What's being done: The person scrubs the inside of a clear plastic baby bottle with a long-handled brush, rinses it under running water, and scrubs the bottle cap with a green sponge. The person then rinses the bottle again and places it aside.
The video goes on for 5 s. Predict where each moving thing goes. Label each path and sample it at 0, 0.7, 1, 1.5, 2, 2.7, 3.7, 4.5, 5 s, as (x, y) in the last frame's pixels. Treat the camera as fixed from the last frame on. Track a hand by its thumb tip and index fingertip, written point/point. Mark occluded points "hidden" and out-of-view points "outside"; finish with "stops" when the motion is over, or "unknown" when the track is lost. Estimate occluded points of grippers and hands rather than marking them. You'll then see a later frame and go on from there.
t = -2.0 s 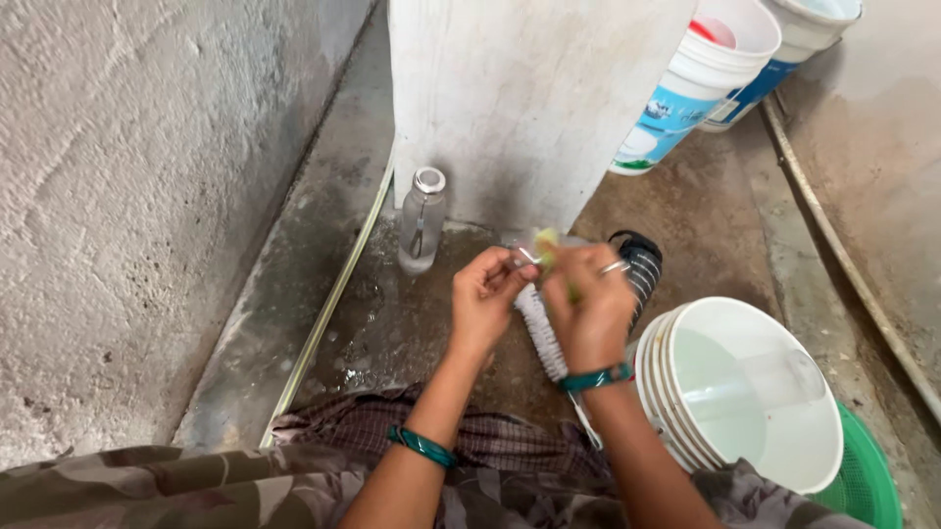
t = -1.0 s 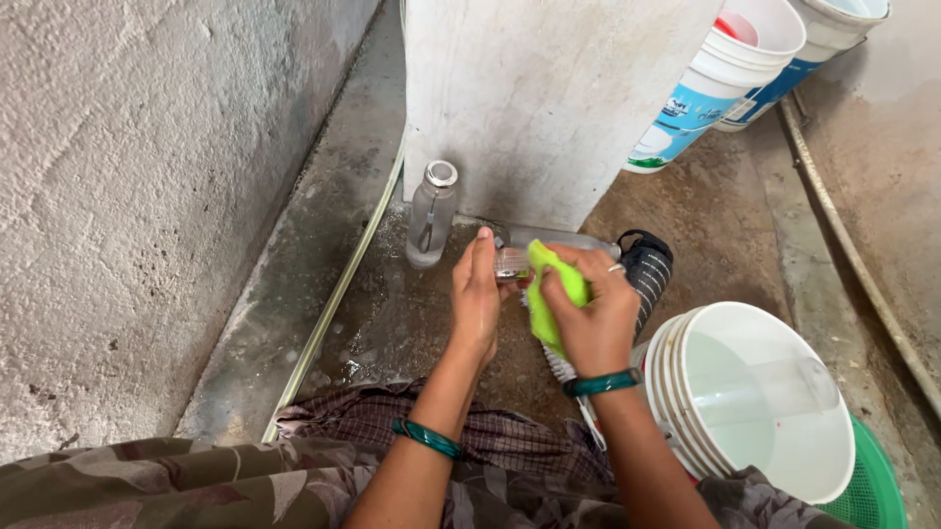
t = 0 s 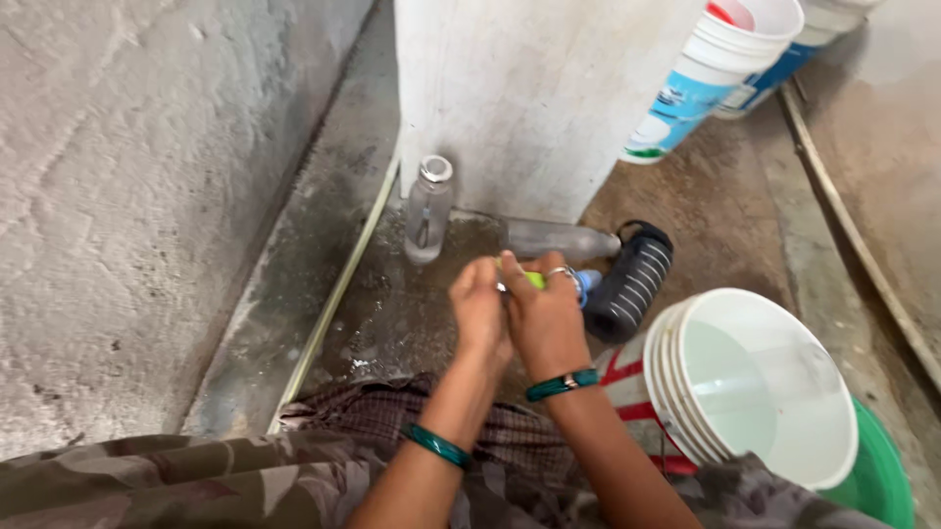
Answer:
clear bottle cap with metal top and strap: (501, 282) (472, 273) (476, 279) (479, 267) (503, 277) (478, 284) (474, 273) hidden hidden
green sponge: (529, 279) (493, 298) (506, 319) (514, 295) (538, 277) (509, 301) (518, 307) (544, 346) (518, 287)
left hand: (478, 258)/(488, 267) (473, 255)/(480, 271) (468, 255)/(473, 263) (472, 249)/(481, 256) (472, 251)/(478, 277) (465, 254)/(485, 282) (457, 250)/(459, 258) (524, 266)/(548, 277) (515, 270)/(529, 277)
right hand: (496, 296)/(488, 268) (486, 297)/(477, 258) (516, 291)/(503, 256) (510, 296)/(503, 256) (505, 299)/(502, 249) (503, 300)/(493, 259) (522, 285)/(518, 245) (554, 260)/(550, 274) (516, 281)/(524, 264)

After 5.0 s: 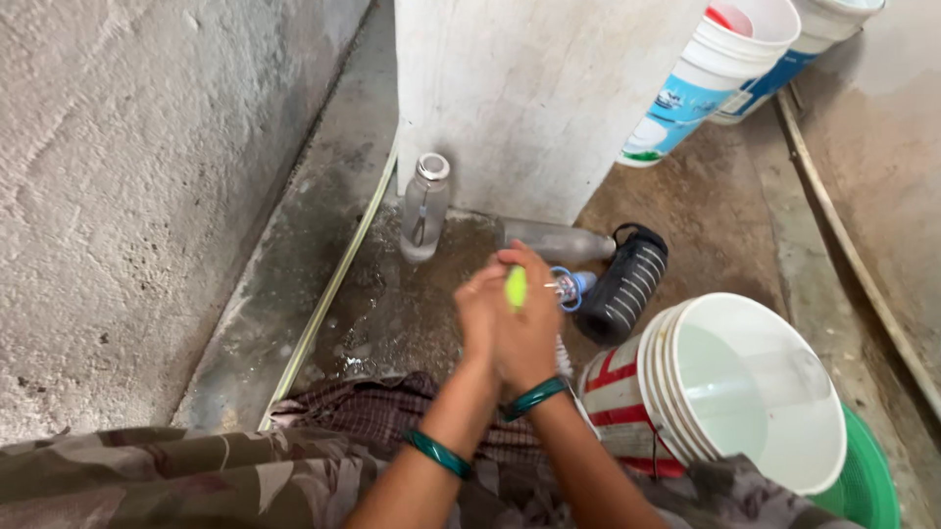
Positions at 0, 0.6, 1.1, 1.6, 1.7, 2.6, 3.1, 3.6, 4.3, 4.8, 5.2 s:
clear bottle cap with metal top and strap: hidden (529, 332) (503, 321) (497, 315) (488, 314) hidden hidden hidden (509, 318) (521, 306) (509, 306)
green sponge: (516, 287) (523, 291) (528, 294) (531, 294) (517, 298) (560, 286) (544, 284) (490, 297) (538, 292) (559, 287) (544, 291)
left hand: (514, 269)/(528, 277) (513, 289)/(526, 287) (501, 287)/(514, 290) (484, 284)/(503, 287) (484, 283)/(509, 289) (520, 283)/(525, 283) (507, 266)/(525, 279) (493, 276)/(512, 274) (503, 289)/(521, 290) (506, 271)/(520, 282) (521, 279)/(528, 296)
right hand: (515, 280)/(523, 263) (525, 269)/(505, 273) (514, 274)/(504, 268) (523, 280)/(505, 275) (503, 290)/(505, 284) (542, 256)/(529, 278) (514, 272)/(509, 268) (487, 293)/(498, 266) (527, 272)/(507, 267) (551, 256)/(542, 285) (526, 277)/(544, 277)

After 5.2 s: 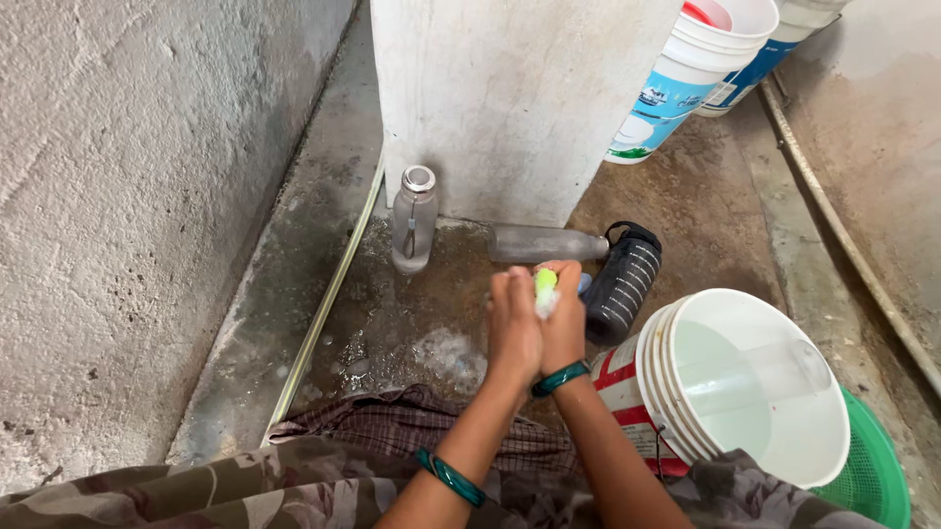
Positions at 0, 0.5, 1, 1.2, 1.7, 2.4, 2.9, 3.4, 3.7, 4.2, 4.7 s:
clear bottle cap with metal top and strap: (511, 304) (499, 305) (526, 292) (535, 296) (556, 301) (543, 288) (556, 296) (541, 268) (538, 250) (534, 227) (539, 230)
green sponge: (545, 287) (523, 299) (516, 409) stops
left hand: (520, 276)/(530, 293) (486, 277)/(501, 288) (522, 267)/(514, 273) (527, 266)/(543, 283) (554, 273)/(561, 281) (530, 265)/(557, 277) (548, 270)/(568, 280) (530, 230)/(533, 261) (544, 234)/(540, 233) (540, 244)/(535, 204) (535, 239)/(541, 205)
right hand: (525, 273)/(543, 272) (515, 295)/(518, 284) (754, 285)/(722, 290) (736, 326)/(709, 325) (693, 259)/(658, 269) (693, 349)/(683, 340) (589, 267)/(574, 266) (545, 261)/(560, 273) (551, 255)/(543, 254) (567, 242)/(558, 227) (567, 239)/(557, 228)

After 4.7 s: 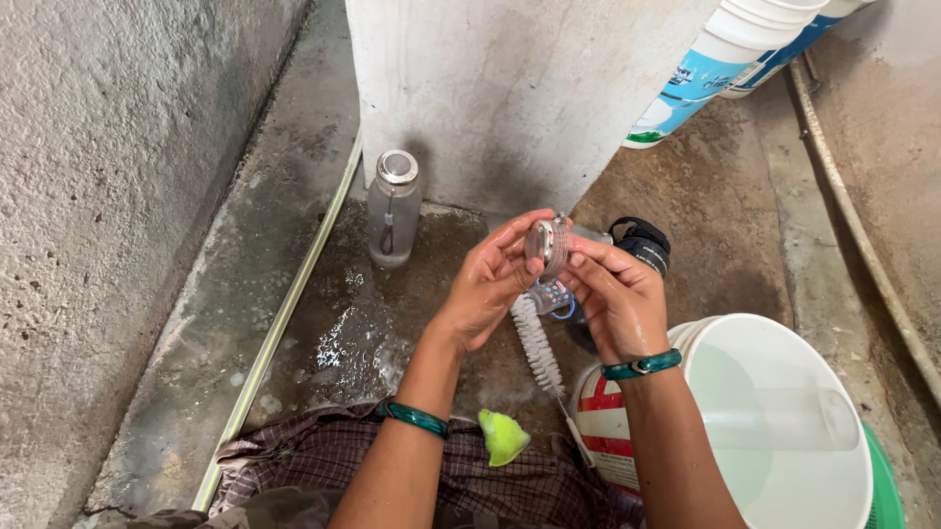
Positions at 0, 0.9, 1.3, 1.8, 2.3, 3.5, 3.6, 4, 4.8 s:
clear plastic bottle: (776, 420) (776, 420) (776, 420) outside outside (593, 314) (587, 315) (581, 315) (619, 309)
left hand: (543, 265)/(550, 215) (701, 334)/(706, 323) (710, 401)/(718, 384) (727, 407)/(725, 382) outside (631, 348)/(650, 297) (628, 350)/(650, 298) (621, 351)/(644, 299) (533, 242)/(523, 262)
right hand: (581, 259)/(568, 244) (677, 379)/(676, 379) (667, 423)/(660, 390) (804, 521)/(804, 446) (838, 399)/(849, 330) (735, 326)/(714, 316) (715, 365)/(696, 350) (728, 315)/(687, 312) (762, 294)/(750, 271)

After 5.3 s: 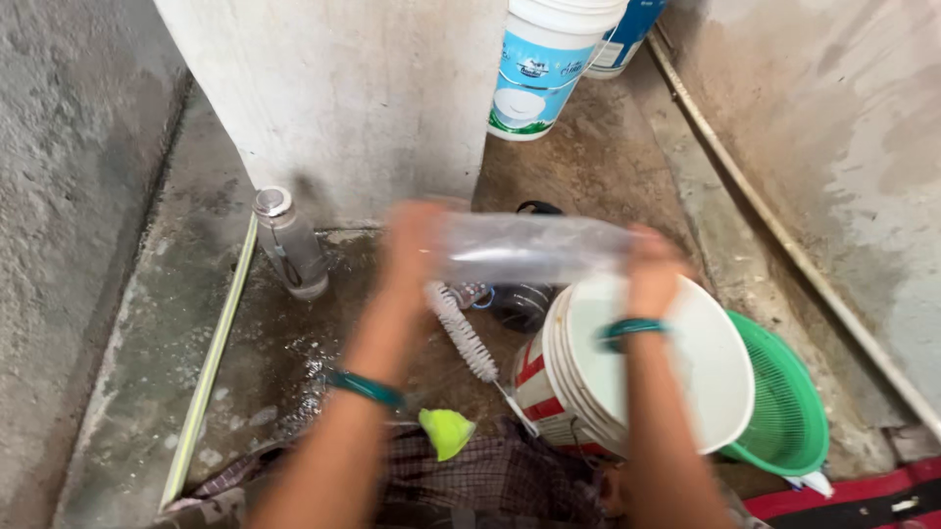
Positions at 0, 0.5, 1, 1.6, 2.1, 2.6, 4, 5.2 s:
clear bottle cap with metal top and strap: hidden hidden hidden hidden hidden hidden (636, 332) (787, 294)
clear plastic bottle: (526, 248) (690, 208) (679, 207) (600, 246) (493, 253) (471, 272) (605, 196) (721, 231)
left hand: (571, 263)/(533, 219) (704, 286)/(657, 181) (699, 259)/(644, 190) (617, 237)/(560, 218) (463, 224)/(448, 246) (431, 253)/(439, 293) (645, 246)/(584, 196) (744, 272)/(699, 168)
right hand: (658, 241)/(665, 247) (661, 251)/(644, 236) (648, 338)/(636, 334) (716, 197)/(669, 208) (656, 330)/(641, 323) (624, 250)/(596, 259) (626, 350)/(637, 319) (809, 323)/(794, 265)

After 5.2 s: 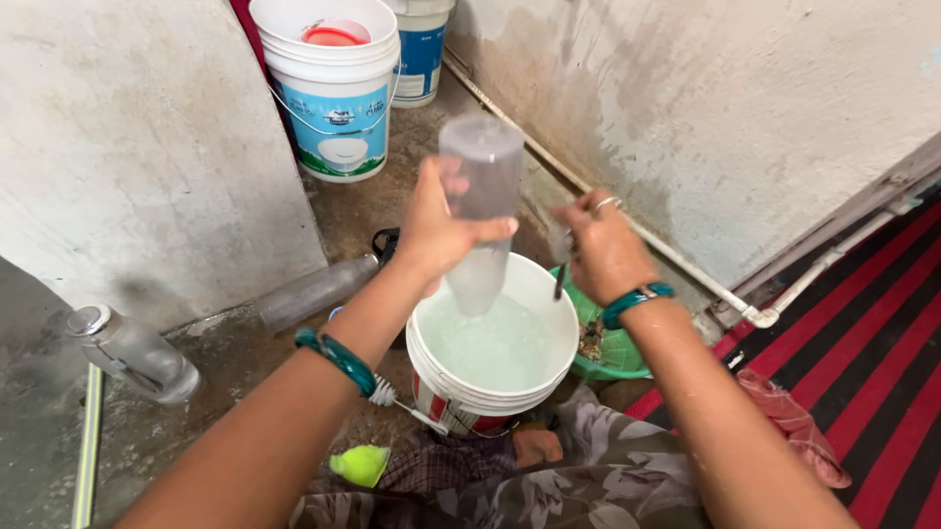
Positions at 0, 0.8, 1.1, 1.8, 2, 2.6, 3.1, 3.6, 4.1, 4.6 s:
clear bottle cap with metal top and strap: (560, 240) (546, 261) (498, 253) (476, 245) (476, 248) (489, 253) (497, 257) (886, 254) outside outside
clear plastic bottle: (479, 210) (370, 225) (359, 240) (341, 246) (341, 245) (364, 250) (370, 252) (640, 228) outside outside
left hand: (511, 234)/(457, 166) (370, 208)/(318, 211) (317, 214)/(326, 236) (292, 222)/(309, 242) (288, 224)/(305, 244) (304, 227)/(323, 252) (312, 225)/(324, 241) (516, 253)/(542, 294) (500, 349)/(504, 328) (462, 352)/(466, 320)
right hand: (583, 256)/(555, 216) (549, 275)/(543, 250) (509, 270)/(498, 237) (513, 269)/(502, 234) (507, 256)/(497, 238) (504, 245)/(507, 226) (512, 269)/(502, 224) outside/(908, 266) outside outside

